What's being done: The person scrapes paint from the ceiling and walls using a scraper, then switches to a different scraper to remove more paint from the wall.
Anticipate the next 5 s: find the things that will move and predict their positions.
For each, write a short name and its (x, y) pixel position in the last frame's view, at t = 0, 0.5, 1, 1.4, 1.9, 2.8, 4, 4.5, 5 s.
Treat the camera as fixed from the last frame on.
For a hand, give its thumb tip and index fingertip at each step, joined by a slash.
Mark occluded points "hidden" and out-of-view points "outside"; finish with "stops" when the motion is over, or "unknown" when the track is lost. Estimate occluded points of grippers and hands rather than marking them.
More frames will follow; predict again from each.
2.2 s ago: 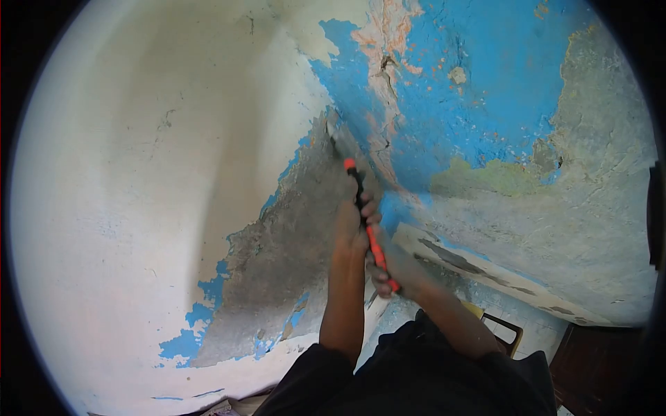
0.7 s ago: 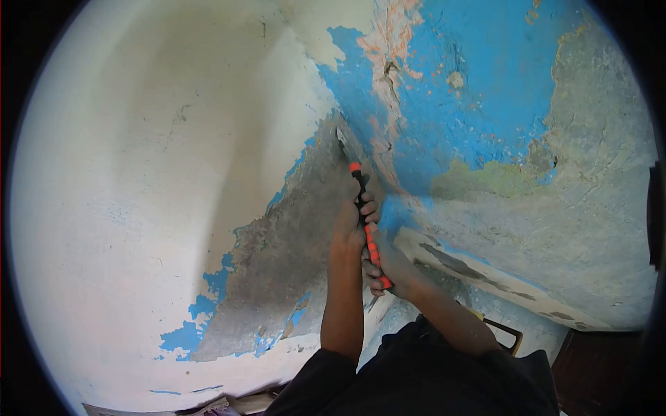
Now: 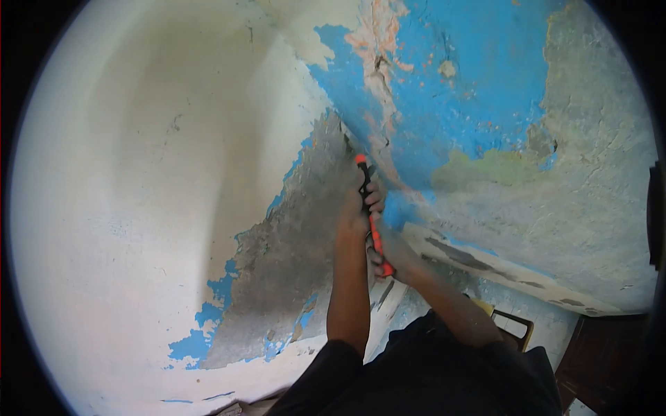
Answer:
orange and black paint scraper: (366, 193) (354, 204) (355, 187) (355, 178) (354, 182) (353, 195) (355, 185) (358, 191) (361, 187)
left hand: (358, 169)/(367, 182) (342, 183)/(355, 199) (345, 167)/(355, 175) (347, 158)/(357, 156) (346, 156)/(354, 158) (346, 172)/(357, 172) (345, 164)/(357, 158) (349, 169)/(361, 164) (351, 165)/(361, 160)
right hand: (378, 218)/(371, 245) (367, 231)/(363, 263) (374, 217)/(372, 254) (368, 205)/(364, 239) (368, 204)/(364, 237) (366, 218)/(360, 252) (372, 210)/(370, 247) (374, 215)/(373, 252) (374, 208)/(372, 245)

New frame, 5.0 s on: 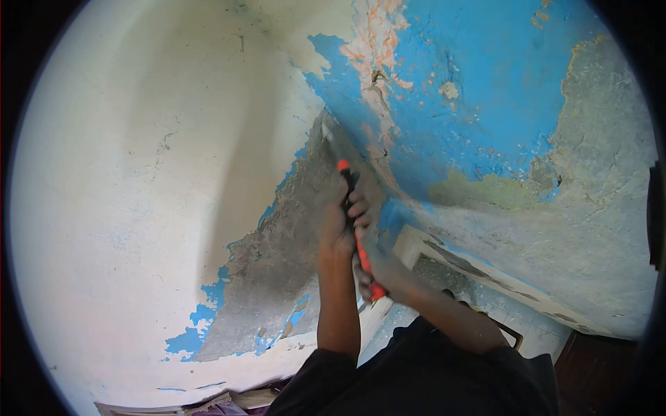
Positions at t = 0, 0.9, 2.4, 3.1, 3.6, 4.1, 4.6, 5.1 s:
orange and black paint scraper: (351, 205) (345, 191) (361, 209) (360, 196) (362, 197) (362, 186) (359, 184) (345, 191)
left hand: (343, 181)/(354, 175) (336, 165)/(350, 161) (349, 199)/(362, 189) (370, 185)/(366, 205) (372, 181)/(368, 202) (374, 174)/(371, 194) (373, 168)/(368, 188) (361, 182)/(358, 202)
right hand: (361, 229)/(358, 264) (356, 219)/(352, 256) (379, 240)/(387, 265) (399, 230)/(402, 229) (403, 230)/(404, 226) (405, 225)/(408, 222) (400, 222)/(403, 217) (392, 228)/(394, 224)

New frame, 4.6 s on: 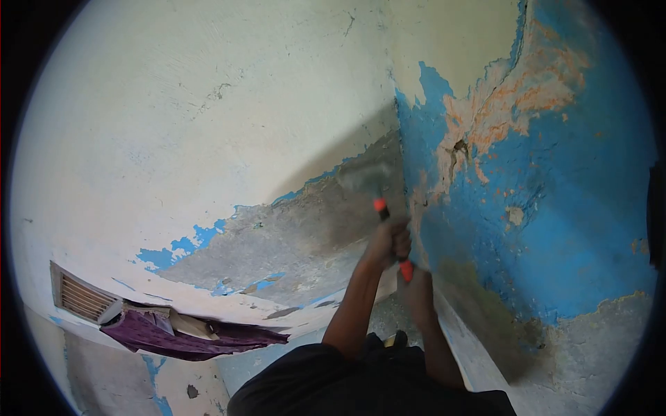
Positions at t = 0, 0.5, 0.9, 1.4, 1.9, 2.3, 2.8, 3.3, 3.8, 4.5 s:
orange and black paint scraper: (386, 217) (370, 215) (370, 221) (362, 235) (352, 228) (344, 237) (327, 255) (318, 245) (319, 257) (331, 257)
left hand: (406, 213)/(390, 228) (388, 219)/(374, 235) (385, 217)/(370, 236) (381, 228)/(365, 246) (368, 228)/(352, 246) (358, 237)/(341, 253) (343, 252)/(326, 265) (331, 250)/(314, 262) (328, 263)/(318, 272) (306, 246)/(330, 261)
right hand: (399, 270)/(405, 267) (389, 270)/(393, 268) (390, 273)/(396, 270) (387, 278)/(393, 275) (378, 274)/(384, 271) (369, 286)/(375, 285) (345, 296)/(352, 294) (331, 291)/(338, 293) (327, 299)/(333, 305) (350, 304)/(354, 308)

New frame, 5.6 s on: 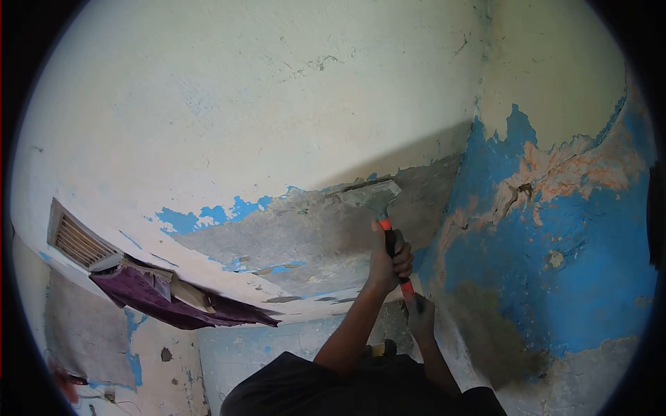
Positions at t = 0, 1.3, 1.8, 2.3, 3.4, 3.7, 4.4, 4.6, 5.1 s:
orange and black paint scraper: (391, 243) (404, 234) (411, 244) (416, 255) (440, 201) (437, 226) (441, 218) (432, 228) (428, 227)
left hand: (370, 223)/(395, 250) (386, 212)/(408, 241) (396, 219)/(414, 248) (405, 231)/(420, 256) (427, 176)/(445, 209) (431, 198)/(443, 229) (433, 189)/(443, 222) (428, 197)/(438, 229) (430, 209)/(443, 221)
right hand: (408, 294)/(406, 310) (414, 282)/(413, 298) (417, 284)/(412, 302) (421, 294)/(417, 312) (444, 255)/(435, 281) (438, 274)/(430, 296) (436, 268)/(424, 293) (427, 276)/(419, 301) (425, 274)/(410, 304)

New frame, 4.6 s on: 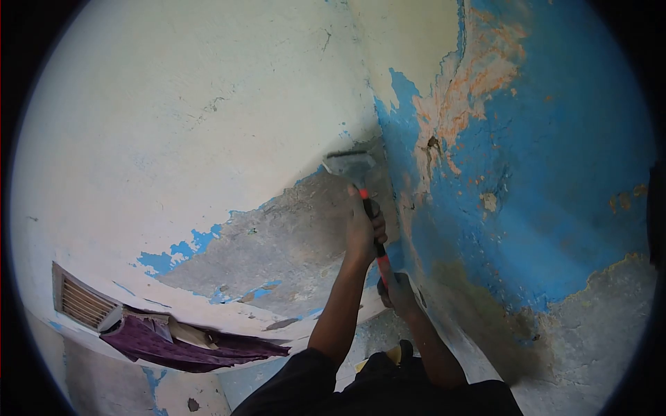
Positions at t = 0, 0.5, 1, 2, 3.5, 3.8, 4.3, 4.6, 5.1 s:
orange and black paint scraper: (370, 215) (364, 216) (360, 210) (281, 298) (218, 303) (213, 302) (203, 301) (199, 302) (205, 306)
left hand: (350, 187)/(373, 215) (354, 197)/(376, 206) (357, 191)/(367, 204) (283, 292)/(280, 306) (196, 305)/(211, 315) (194, 304)/(209, 313) (182, 302)/(198, 311) (178, 303)/(195, 312) (184, 305)/(200, 316)
right hand: (385, 265)/(385, 291) (378, 262)/(373, 295) (365, 263)/(344, 302) (306, 331)/(313, 339) (248, 343)/(255, 348) (243, 343)/(254, 350) (236, 340)/(245, 344) (232, 340)/(243, 348) (237, 345)/(245, 349)

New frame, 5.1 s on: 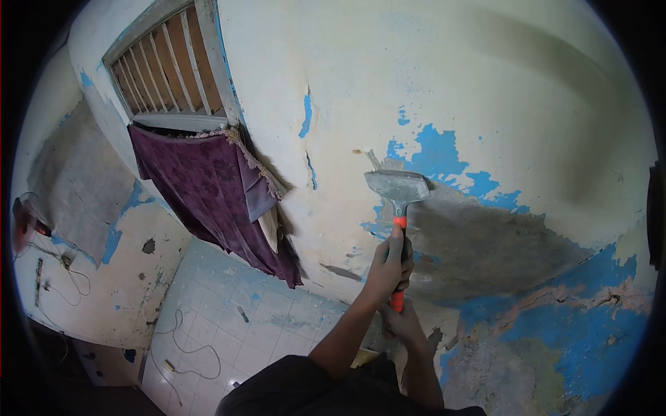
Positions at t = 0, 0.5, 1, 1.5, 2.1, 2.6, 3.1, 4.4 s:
orange and black paint scraper: (400, 241) (391, 234) (386, 238) (399, 255) (441, 267) (441, 262) (438, 252) (441, 256)
left hand: (397, 227)/(404, 256) (392, 222)/(397, 250) (388, 226)/(390, 254) (400, 241)/(404, 266) (411, 239)/(439, 256) (417, 239)/(441, 254) (402, 223)/(428, 235) (408, 224)/(436, 242)
right hand: (378, 302)/(383, 312) (366, 293)/(371, 304) (358, 292)/(361, 306) (379, 305)/(382, 317) (476, 320)/(474, 306) (487, 322)/(482, 326) (494, 295)/(489, 296) (488, 313)/(479, 329)

